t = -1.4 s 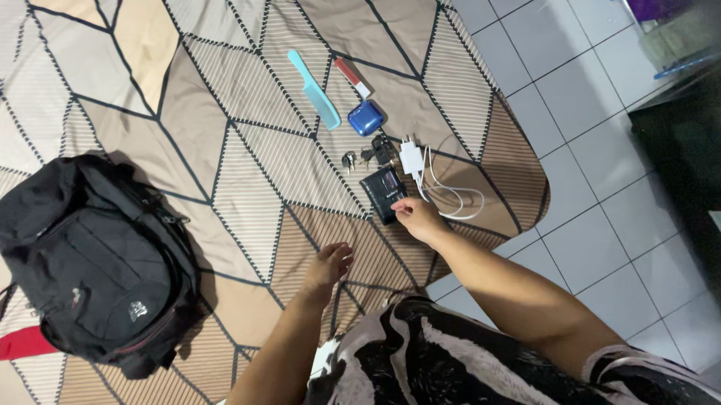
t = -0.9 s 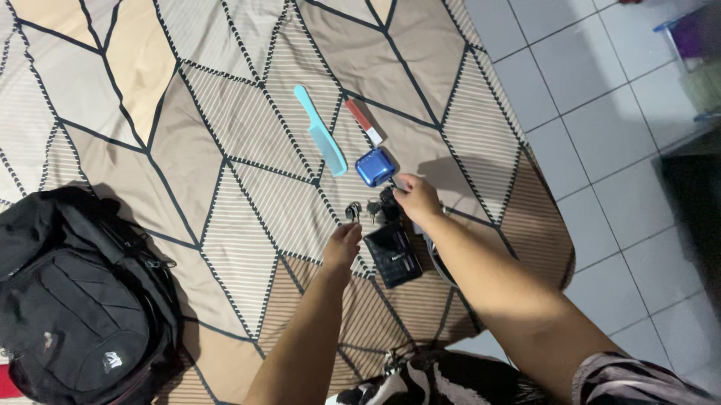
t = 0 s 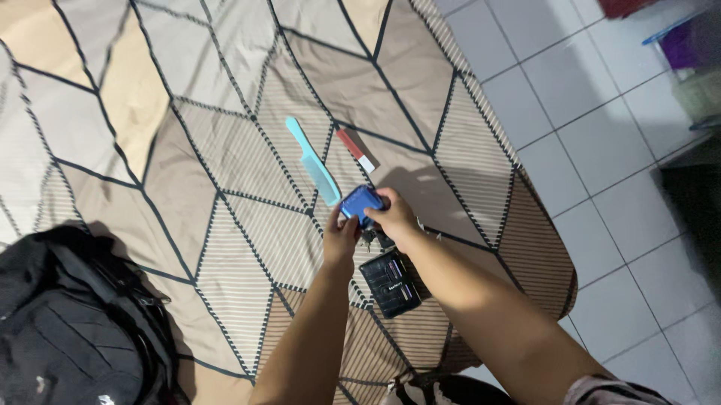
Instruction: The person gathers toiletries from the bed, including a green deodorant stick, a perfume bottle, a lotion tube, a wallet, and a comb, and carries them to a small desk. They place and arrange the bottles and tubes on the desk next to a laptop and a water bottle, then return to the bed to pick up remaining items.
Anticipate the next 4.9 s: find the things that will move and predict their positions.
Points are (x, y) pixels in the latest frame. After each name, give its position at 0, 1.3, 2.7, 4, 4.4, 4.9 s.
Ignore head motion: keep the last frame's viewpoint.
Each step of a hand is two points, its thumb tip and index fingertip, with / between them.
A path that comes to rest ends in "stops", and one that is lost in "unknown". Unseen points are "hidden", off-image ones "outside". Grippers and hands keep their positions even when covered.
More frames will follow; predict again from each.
blue square compact case: (362, 205) outside outside outside outside outside
left hand: (356, 218)/(345, 202) outside outside outside outside outside
right hand: (366, 211)/(376, 194) outside outside outside outside outside

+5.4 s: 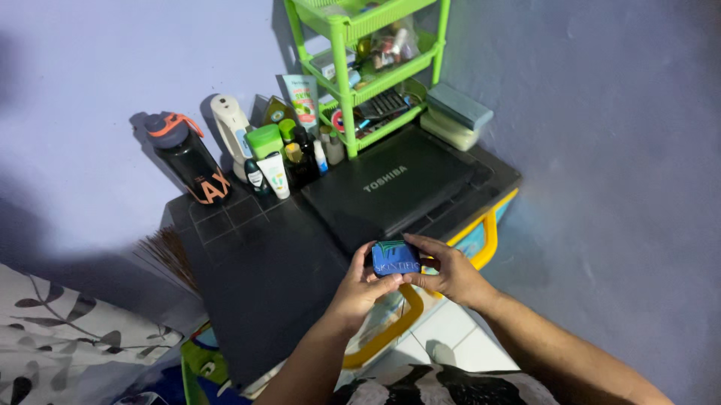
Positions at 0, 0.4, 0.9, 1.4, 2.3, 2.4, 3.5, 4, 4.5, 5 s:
blue square compact case: (395, 259) (407, 183) (416, 107) outside (326, 7) (324, 7) (328, 4) (328, 4) (328, 4) hidden
left hand: (397, 276)/(377, 244) (416, 195)/(386, 180) (420, 127)/(382, 110) (351, 22)/(326, 13) (347, 35)/(337, 35) (346, 36)/(337, 36) (361, 83)/(352, 77) (362, 158)/(354, 155) (329, 237)/(316, 227) (247, 389)/(233, 366)
right hand: (407, 280)/(406, 235) (424, 200)/(409, 168) (435, 123)/(417, 89) outside (345, 22)/outside (343, 22)/outside (397, 75)/(387, 59) (403, 144)/(389, 137) (374, 204)/(353, 191) (305, 337)/(273, 325)

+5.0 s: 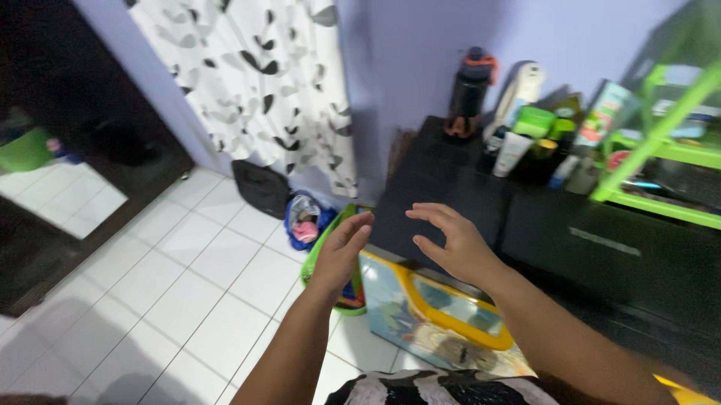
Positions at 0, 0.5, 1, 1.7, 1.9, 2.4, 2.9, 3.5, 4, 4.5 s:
left hand: (367, 229)/(371, 214) (198, 298)/(204, 282) (134, 353)/(142, 340) outside outside outside outside outside outside outside
right hand: (416, 241)/(409, 215) (253, 285)/(234, 265) (184, 304)/(163, 298) outside outside outside outside outside outside outside

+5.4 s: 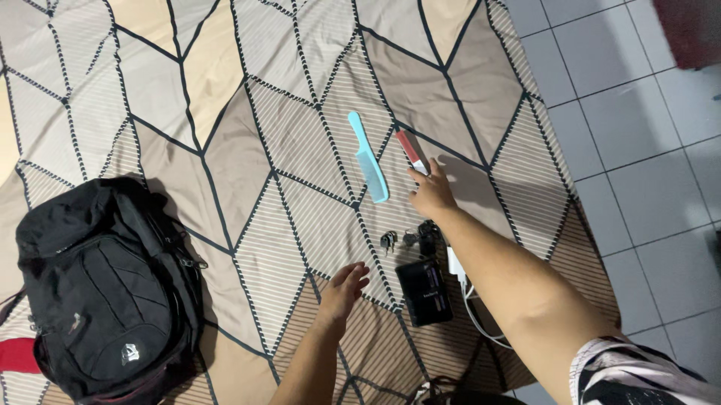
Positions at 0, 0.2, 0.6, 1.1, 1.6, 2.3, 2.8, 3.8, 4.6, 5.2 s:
red lip tint tube with white cap: (411, 153) (410, 154) (416, 172) (431, 236) (450, 315) outside outside outside outside hidden
left hand: (357, 270)/(363, 266) (352, 270)/(357, 265) (356, 275)/(361, 269) (362, 281)/(366, 269) (418, 341)/(414, 300) outside outside outside outside outside
right hand: (411, 194)/(409, 171) (410, 195)/(410, 171) (424, 190)/(423, 183) (452, 238)/(460, 224) (475, 311)/(477, 279) outside outside outside outside unknown

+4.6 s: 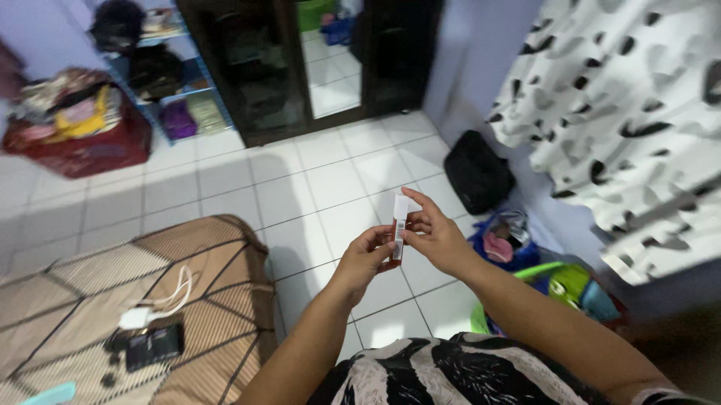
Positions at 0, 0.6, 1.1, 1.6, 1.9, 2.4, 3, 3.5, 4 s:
red lip tint tube with white cap: (399, 228) (473, 249) (566, 394) outside outside outside hidden hidden hidden
left hand: (394, 243)/(398, 233) (446, 273)/(457, 264) (511, 391)/(526, 389) outside outside outside outside outside outside
right hand: (403, 236)/(405, 190) (468, 264)/(505, 223) (550, 401)/(624, 388) outside outside unknown

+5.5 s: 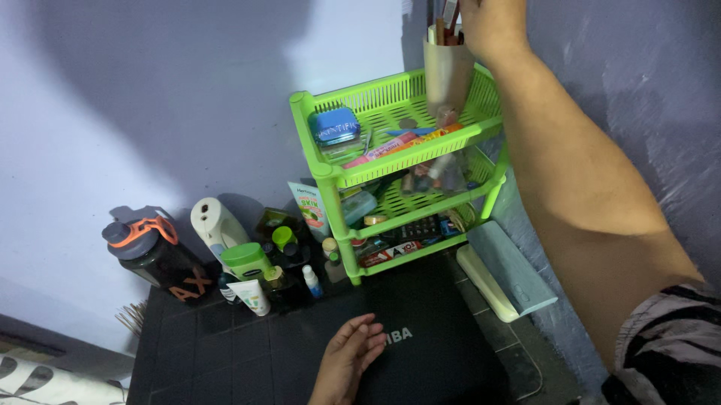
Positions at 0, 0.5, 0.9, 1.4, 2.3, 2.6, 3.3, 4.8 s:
red lip tint tube with white cap: hidden (454, 20) (455, 29) (457, 38) hidden hidden hidden hidden
left hand: (363, 323)/(373, 318) (363, 323)/(373, 317) (363, 320)/(374, 315) (366, 316)/(377, 309) outside/(367, 391) outside outside unknown

